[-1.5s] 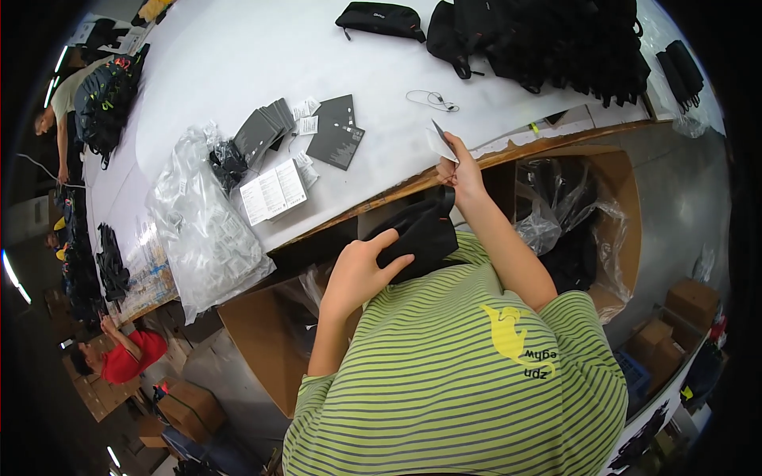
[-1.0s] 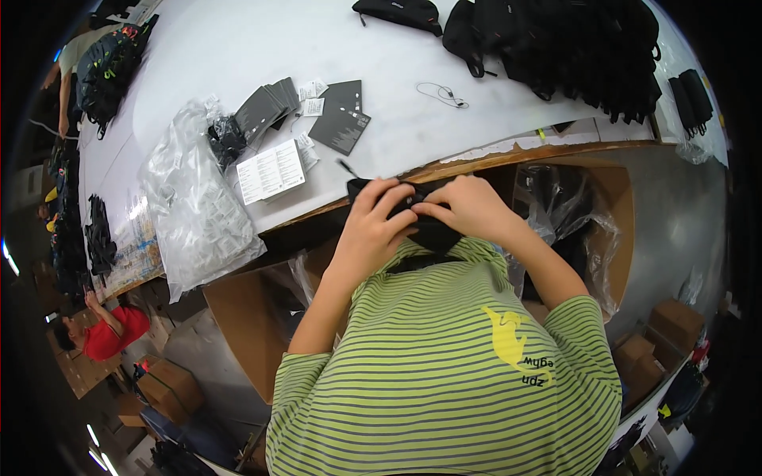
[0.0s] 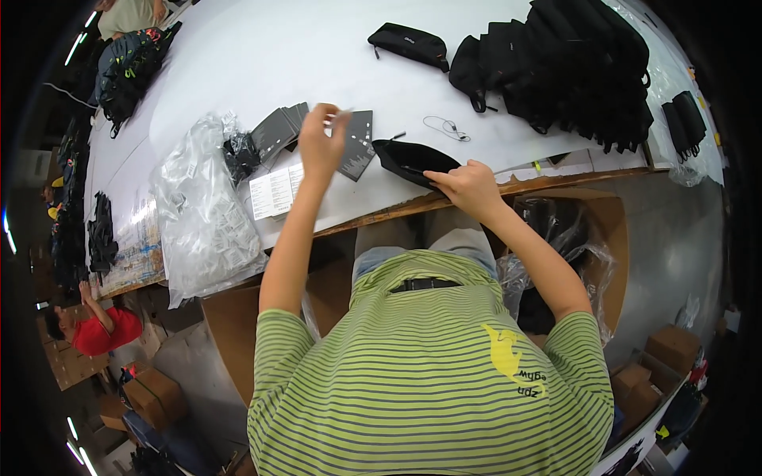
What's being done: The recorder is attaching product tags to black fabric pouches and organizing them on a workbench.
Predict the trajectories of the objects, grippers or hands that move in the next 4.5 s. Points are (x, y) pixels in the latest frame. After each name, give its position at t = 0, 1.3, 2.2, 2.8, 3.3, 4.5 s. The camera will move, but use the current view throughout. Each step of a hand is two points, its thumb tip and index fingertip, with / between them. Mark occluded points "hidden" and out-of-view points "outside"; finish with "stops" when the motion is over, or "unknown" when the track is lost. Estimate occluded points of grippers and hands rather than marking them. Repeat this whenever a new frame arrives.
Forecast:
black fabric zip pouch: (417, 164) (430, 169) (400, 197) (397, 196) (395, 200) (377, 193)
left hand: (349, 124)/(340, 119) (423, 172)/(423, 162) (400, 192)/(394, 176) (391, 184)/(399, 179) (381, 179)/(391, 175) (367, 175)/(379, 170)
right hand: (435, 184)/(429, 175) (446, 172)/(454, 164) (424, 169)/(424, 143) (430, 195)/(430, 190) (434, 217)/(432, 211) (421, 235)/(421, 227)

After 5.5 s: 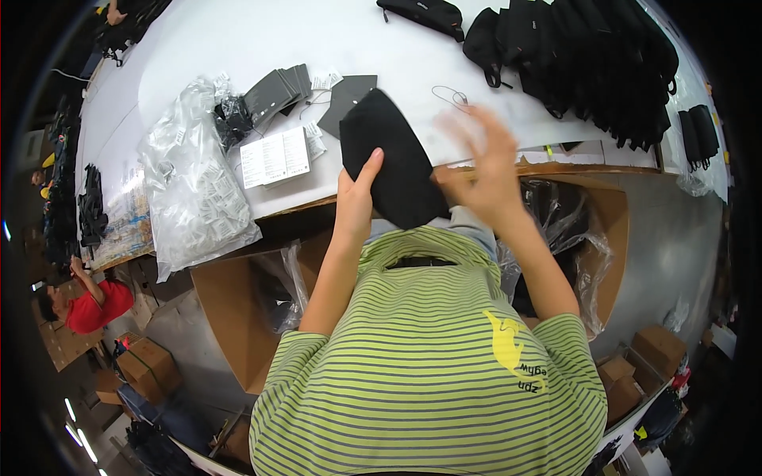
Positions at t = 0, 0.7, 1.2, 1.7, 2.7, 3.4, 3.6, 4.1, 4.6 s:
black fabric zip pouch: (391, 159) (417, 176) hidden (657, 59) (660, 58) (660, 62) (660, 62) hidden hidden
dark folded product tag with white inside: (275, 157) (275, 157) (275, 157) (275, 157) (275, 153) (273, 153) (261, 161) (273, 178) (292, 184)
left hand: (382, 152)/(388, 145) (362, 165)/(364, 156) (229, 164)/(205, 162) (260, 157)/(228, 159) (265, 159)/(233, 155) (256, 162)/(229, 154) (254, 163)/(236, 157) (291, 173)/(272, 164) (328, 181)/(306, 168)
right hand: (444, 168)/(441, 129) (463, 173)/(465, 154) unknown

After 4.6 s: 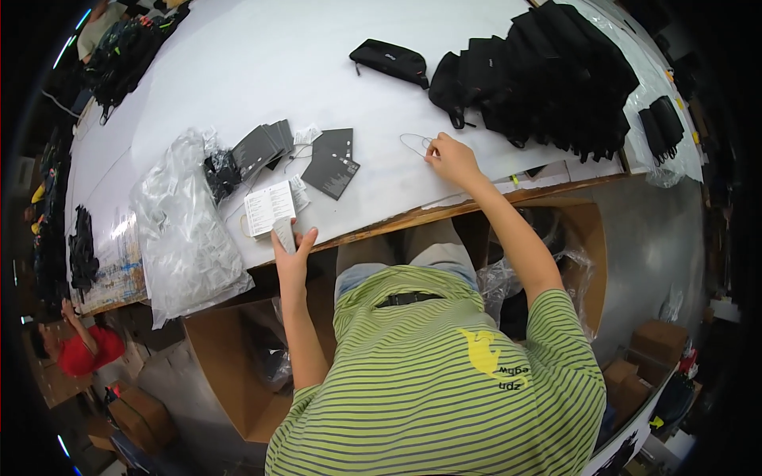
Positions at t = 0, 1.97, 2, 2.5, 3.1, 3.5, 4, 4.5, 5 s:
black fabric zip pouch: (389, 61) (389, 61) (389, 61) (389, 61) (399, 68) (416, 149) (405, 162) stops
dark folded product tag with white inside: (285, 234) (372, 233) (373, 237) (419, 190) (479, 196) (428, 196) (428, 217) (450, 206) (442, 204)
black tag string loop: (417, 144) (386, 212) (387, 211) (424, 184) hidden hidden hidden hidden hidden
left hand: (314, 231)/(293, 220) (362, 221)/(369, 221) (360, 220)/(371, 221) (404, 158)/(403, 162) (420, 96)/(409, 99) (419, 190)/(420, 184) (400, 180)/(398, 182) (442, 197)/(441, 196) (437, 196)/(433, 198)
right hand: (427, 159)/(431, 157) (391, 210)/(392, 204) (393, 213)/(394, 207) (430, 193)/(427, 198) (483, 204)/(481, 203) (432, 192)/(434, 192) (442, 188)/(444, 181) (450, 183)/(449, 180) (443, 183)/(445, 175)

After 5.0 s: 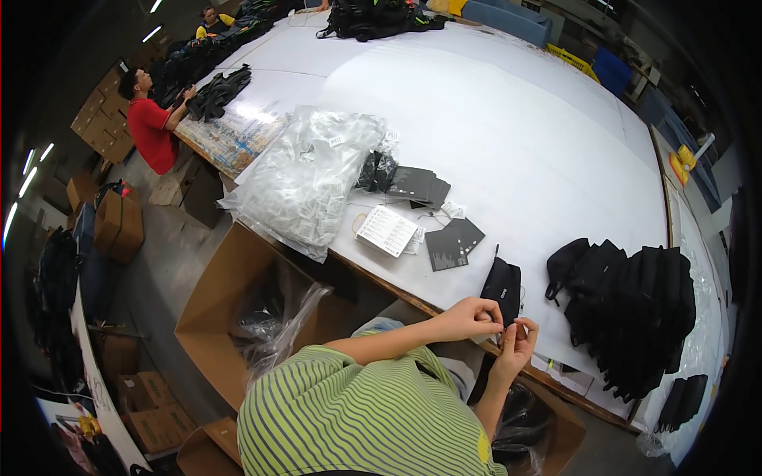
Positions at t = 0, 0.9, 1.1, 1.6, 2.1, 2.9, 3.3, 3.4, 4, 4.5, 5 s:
black fabric zip pouch: (501, 292) (498, 295) (501, 300) (496, 323) (469, 343) (451, 354) (443, 350) (442, 350) (438, 366) (424, 353) (435, 365)
dark folded product tag with white inside: (498, 338) (477, 376) (473, 382) (472, 373) hidden hidden (466, 373) (467, 373) (455, 401) (515, 375) (517, 329)
left hand: (500, 330)/(496, 329) (474, 367)/(472, 360) (478, 360)/(481, 352) (466, 334)/(477, 330) (433, 348)/(444, 348) (414, 363)/(424, 364) (406, 373)/(415, 373) (406, 375)/(417, 374) (403, 374)/(406, 364) (398, 350)/(398, 342) (402, 368)/(406, 357)
right hand: (511, 325)/(516, 321) (475, 307)/(493, 301) (490, 315)/(501, 312) (501, 333)/(504, 331) (461, 363)/(469, 358) (440, 378)/(444, 374) (424, 389)/(429, 385) (426, 390)/(430, 382) (439, 408)/(452, 381) (515, 383)/(516, 375) (525, 327)/(513, 336)

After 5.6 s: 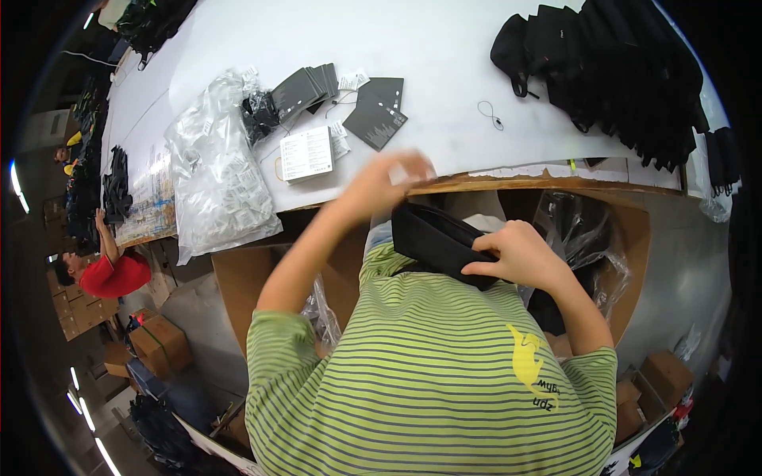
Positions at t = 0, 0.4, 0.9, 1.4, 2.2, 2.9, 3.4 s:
black fabric zip pouch: (441, 242) (458, 209) (425, 157) (407, 159) (429, 177) (422, 174) (458, 197)
left hand: (413, 174)/(419, 164) (354, 79)/(348, 74) (349, 142)/(320, 134) (401, 160)/(399, 142) (423, 160)/(430, 151) (372, 160)/(387, 141) (384, 216)/(372, 155)
right hand: (467, 273)/(481, 260) (488, 246)/(502, 238) (467, 203)/(476, 193) (447, 199)/(461, 189) (464, 180)/(469, 169) (468, 220)/(439, 198) (497, 216)/(519, 177)

